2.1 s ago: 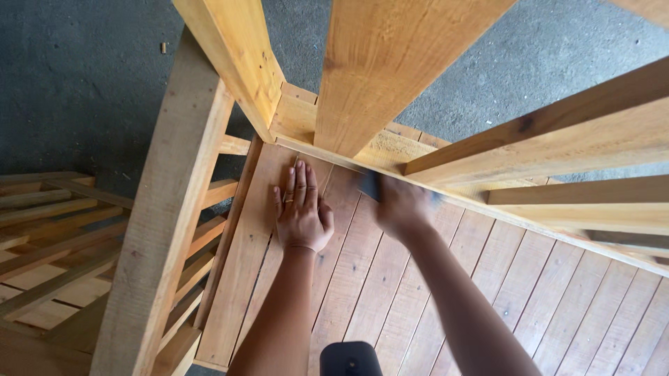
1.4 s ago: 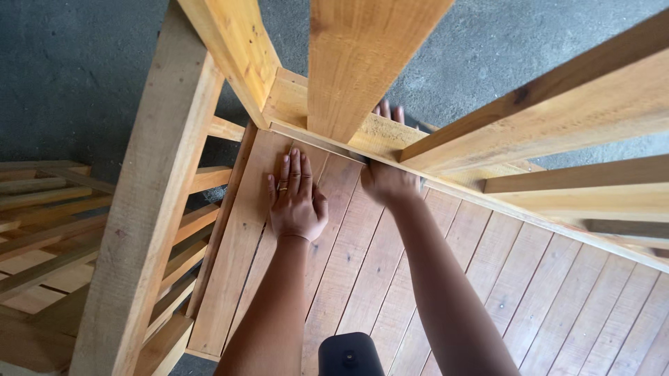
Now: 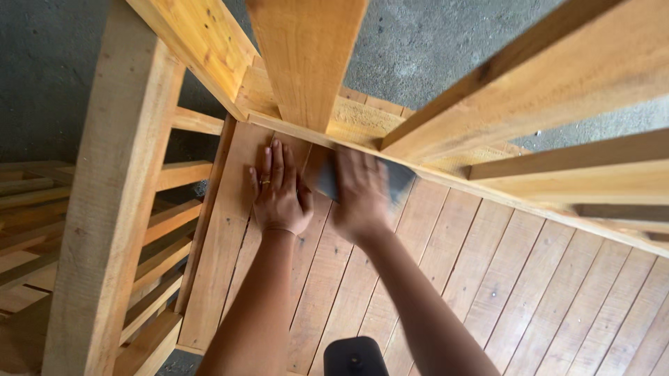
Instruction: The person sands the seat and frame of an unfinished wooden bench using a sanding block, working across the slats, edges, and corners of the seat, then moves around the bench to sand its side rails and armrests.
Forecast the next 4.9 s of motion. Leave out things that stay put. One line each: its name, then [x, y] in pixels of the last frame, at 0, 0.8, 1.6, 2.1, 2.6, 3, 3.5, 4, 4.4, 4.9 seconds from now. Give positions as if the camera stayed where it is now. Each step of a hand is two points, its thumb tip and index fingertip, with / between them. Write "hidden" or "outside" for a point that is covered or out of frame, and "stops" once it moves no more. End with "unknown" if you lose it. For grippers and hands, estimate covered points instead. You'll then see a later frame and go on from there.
dark sandpaper sanding block: [365, 180] [388, 180] [446, 194] [544, 233] [634, 369] outside outside outside outside outside
left hand: [303, 184]/[285, 145] [302, 182]/[284, 144] [293, 184]/[281, 148] [427, 247]/[435, 212] [459, 300]/[483, 266] outside outside outside outside outside
right hand: [348, 200]/[344, 143] [382, 200]/[366, 149] [424, 203]/[431, 166] [526, 207]/[547, 182] [650, 362]/[642, 342] outside outside outside outside outside

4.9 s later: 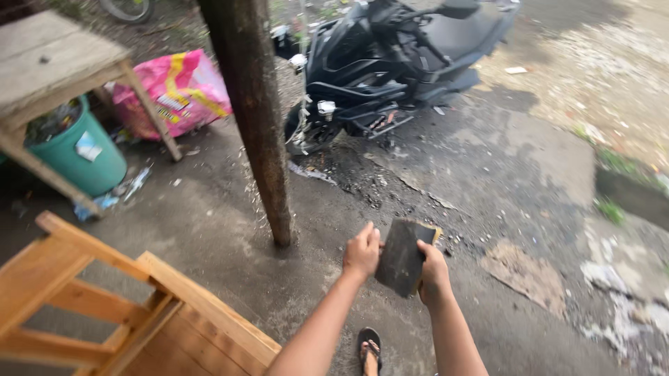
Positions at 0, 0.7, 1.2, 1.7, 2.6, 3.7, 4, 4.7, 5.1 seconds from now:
dark sandpaper sanding block: [406, 257] [214, 172] [45, 182] outside outside outside outside hidden hidden
left hand: [376, 233]/[375, 231] [184, 182]/[195, 189] [10, 217]/[11, 218] outside outside outside outside outside outside
right hand: [422, 241]/[406, 242] [213, 167]/[209, 167] [45, 166]/[40, 169] outside outside outside outside outside outside

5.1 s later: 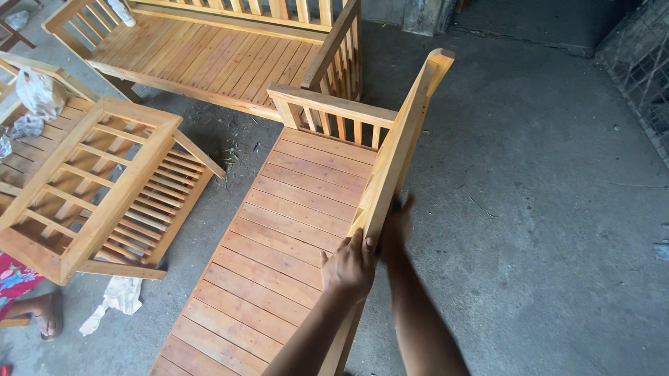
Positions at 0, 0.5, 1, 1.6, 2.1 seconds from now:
left hand: [368, 238]/[358, 228] [368, 236]/[359, 228] [381, 237]/[371, 199] [381, 246]/[371, 200] [375, 241]/[369, 204]
right hand: [385, 201]/[410, 193] [357, 277]/[379, 264] [355, 239]/[366, 217] [352, 258]/[374, 242] [368, 221]/[384, 212]

